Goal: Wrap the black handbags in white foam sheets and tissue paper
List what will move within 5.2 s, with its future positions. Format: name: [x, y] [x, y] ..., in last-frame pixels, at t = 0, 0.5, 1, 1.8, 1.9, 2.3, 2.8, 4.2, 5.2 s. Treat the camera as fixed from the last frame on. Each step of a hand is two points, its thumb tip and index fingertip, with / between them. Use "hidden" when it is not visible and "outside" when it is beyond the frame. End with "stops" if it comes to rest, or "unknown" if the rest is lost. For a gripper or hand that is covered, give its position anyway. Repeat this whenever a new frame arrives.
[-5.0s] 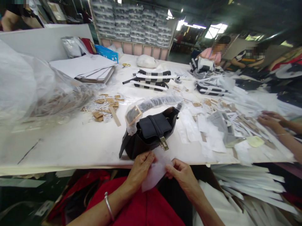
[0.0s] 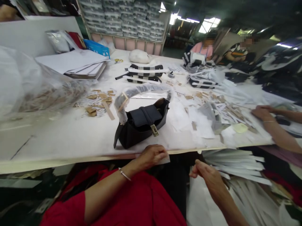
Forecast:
small white tissue paper sheet: [164, 159] [141, 164] [128, 164] [93, 162] [94, 162] [99, 163] [100, 160] [111, 147] [109, 145]
left hand: [166, 155]/[165, 158] [144, 167]/[142, 163] [128, 173]/[127, 178] [86, 165]/[93, 166] [86, 165]/[94, 166] [93, 166]/[102, 165] [92, 158]/[102, 166] [114, 132]/[115, 144] [118, 133]/[118, 139]
right hand: [193, 161]/[193, 171] [139, 169]/[144, 174] [126, 164]/[133, 171] [106, 147]/[111, 144] [105, 146]/[111, 142] [103, 149]/[109, 146] [102, 152]/[106, 151] [117, 136]/[120, 146] [121, 139]/[114, 140]

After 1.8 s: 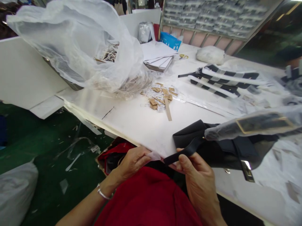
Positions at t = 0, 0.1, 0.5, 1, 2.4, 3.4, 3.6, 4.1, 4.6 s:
black handbag with wrapped handle: [226, 147] [225, 146] [225, 148] [227, 150] [226, 147] [219, 145] stops
small white tissue paper sheet: [154, 156] [155, 157] [161, 163] [168, 165] [183, 159] [185, 158] [189, 159] [193, 152] hidden
left hand: [150, 157]/[151, 159] [151, 158]/[152, 160] [158, 164]/[161, 165] [168, 162]/[164, 169] [192, 145]/[183, 155] [199, 149]/[191, 153] [193, 149]/[193, 153] [194, 152]/[194, 160] [198, 147]/[195, 154]
right hand: [180, 156]/[177, 151] [181, 156]/[179, 150] [176, 157]/[175, 153] [174, 159]/[171, 157] [199, 154]/[190, 161] [208, 163]/[194, 156] [205, 157]/[192, 152] [200, 143]/[196, 149] [199, 142]/[193, 142]

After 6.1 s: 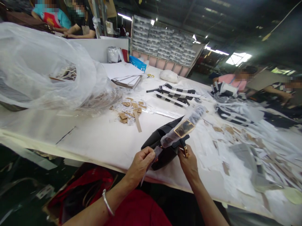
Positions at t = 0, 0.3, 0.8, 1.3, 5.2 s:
black handbag with wrapped handle: [167, 143] [168, 143] [168, 144] [168, 144] [175, 144]
small white tissue paper sheet: [154, 157] [155, 158] [152, 160] [152, 161] [152, 163]
right hand: [178, 147]/[179, 144] [181, 160]/[181, 154] [188, 158]/[187, 160] [187, 158]/[185, 160] unknown

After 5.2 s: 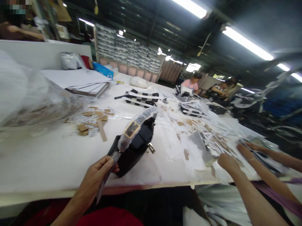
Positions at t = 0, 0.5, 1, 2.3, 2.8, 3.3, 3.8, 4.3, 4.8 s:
black handbag with wrapped handle: [134, 146] [132, 147] [132, 148] [127, 146] [128, 145] [129, 145] [126, 145] stops
small white tissue paper sheet: [108, 173] [107, 173] [107, 173] [109, 176] [99, 193] [102, 194] [101, 192] [106, 184] [104, 192]
left hand: [116, 160]/[115, 168] [113, 159]/[115, 169] [116, 159]/[115, 167] [110, 166]/[112, 175] [108, 169]/[111, 178] [110, 169]/[116, 176] [109, 167]/[112, 178] [110, 173]/[109, 180] [109, 167]/[108, 174]

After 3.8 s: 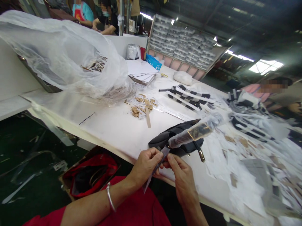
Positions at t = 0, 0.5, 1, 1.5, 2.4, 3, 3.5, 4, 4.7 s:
left hand: [165, 152]/[162, 161] [162, 156]/[157, 161] [162, 151]/[159, 156] [162, 156]/[162, 159] [163, 156]/[161, 156] [164, 155]/[160, 156] [163, 153]/[159, 156] [160, 154]/[158, 157] [164, 154]/[162, 157]
right hand: [168, 155]/[163, 158] [165, 156]/[163, 155] [165, 156]/[163, 157] [161, 156]/[163, 157] [163, 156]/[163, 157] [162, 156]/[162, 157] [163, 156]/[161, 158] [162, 156]/[160, 158] [160, 158]/[160, 164]

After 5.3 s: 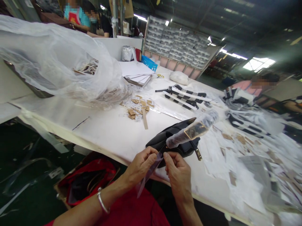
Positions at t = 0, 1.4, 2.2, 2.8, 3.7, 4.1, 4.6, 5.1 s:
small white tissue paper sheet: [151, 170] [158, 152] [158, 152] [159, 153] [161, 152] [161, 150] [160, 149] [155, 154]
left hand: [158, 154]/[158, 159] [162, 153]/[157, 151] [162, 155]/[159, 154] [159, 156]/[157, 151] [161, 151]/[157, 151] [160, 149]/[157, 151] [167, 150]/[159, 155] [154, 144]/[154, 158]
right hand: [165, 153]/[164, 157] [174, 146]/[174, 149] [177, 149]/[178, 149] [165, 154]/[163, 156] [165, 153]/[162, 159] [191, 159]/[189, 156] [184, 145]/[184, 140] [205, 135]/[209, 130]

